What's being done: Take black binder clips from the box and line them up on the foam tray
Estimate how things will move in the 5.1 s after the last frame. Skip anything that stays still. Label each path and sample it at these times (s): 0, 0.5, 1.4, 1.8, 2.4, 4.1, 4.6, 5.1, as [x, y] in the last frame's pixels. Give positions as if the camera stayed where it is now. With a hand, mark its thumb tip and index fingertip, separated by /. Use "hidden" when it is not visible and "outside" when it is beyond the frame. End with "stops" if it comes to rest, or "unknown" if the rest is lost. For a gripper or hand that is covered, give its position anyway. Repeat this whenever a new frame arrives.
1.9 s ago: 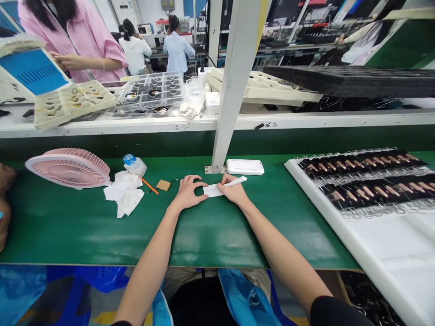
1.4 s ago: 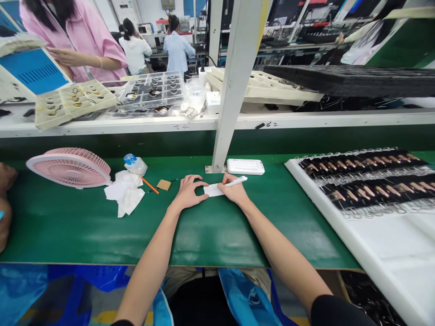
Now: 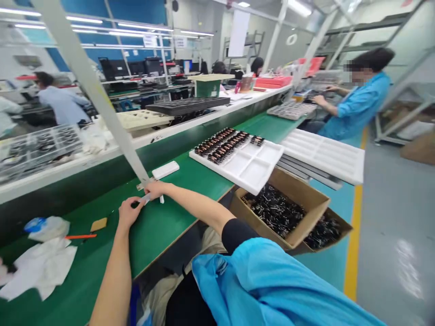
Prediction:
small white paper slip: [145, 198] [194, 161] [247, 141] [246, 142] [217, 220] stops
white foam tray with black clips: [237, 157] [237, 157] [237, 157] [237, 157] [242, 162] [261, 187] outside hidden
left hand: [145, 200]/[143, 199] [147, 194]/[144, 194] [245, 137]/[245, 140] [243, 138]/[245, 141] [204, 132]/[198, 137] [239, 279]/[240, 284] unknown
right hand: [153, 199]/[151, 196] [201, 159]/[199, 160] [248, 140]/[247, 142] [247, 140]/[246, 142] [281, 148]/[282, 159] unknown

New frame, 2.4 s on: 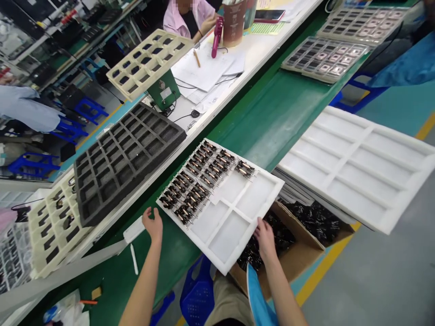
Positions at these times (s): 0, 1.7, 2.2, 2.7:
white foam tray with black clips: [220, 203] [222, 284] outside outside
left hand: [155, 206]/[153, 204] outside outside unknown

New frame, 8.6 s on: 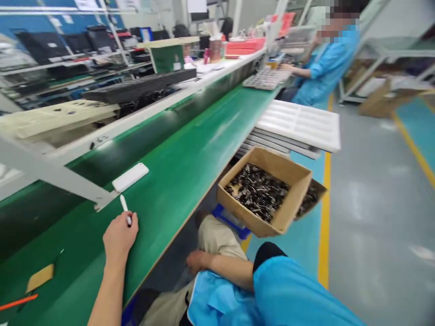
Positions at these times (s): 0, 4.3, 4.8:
white pen: [125, 209] [134, 212] [134, 212]

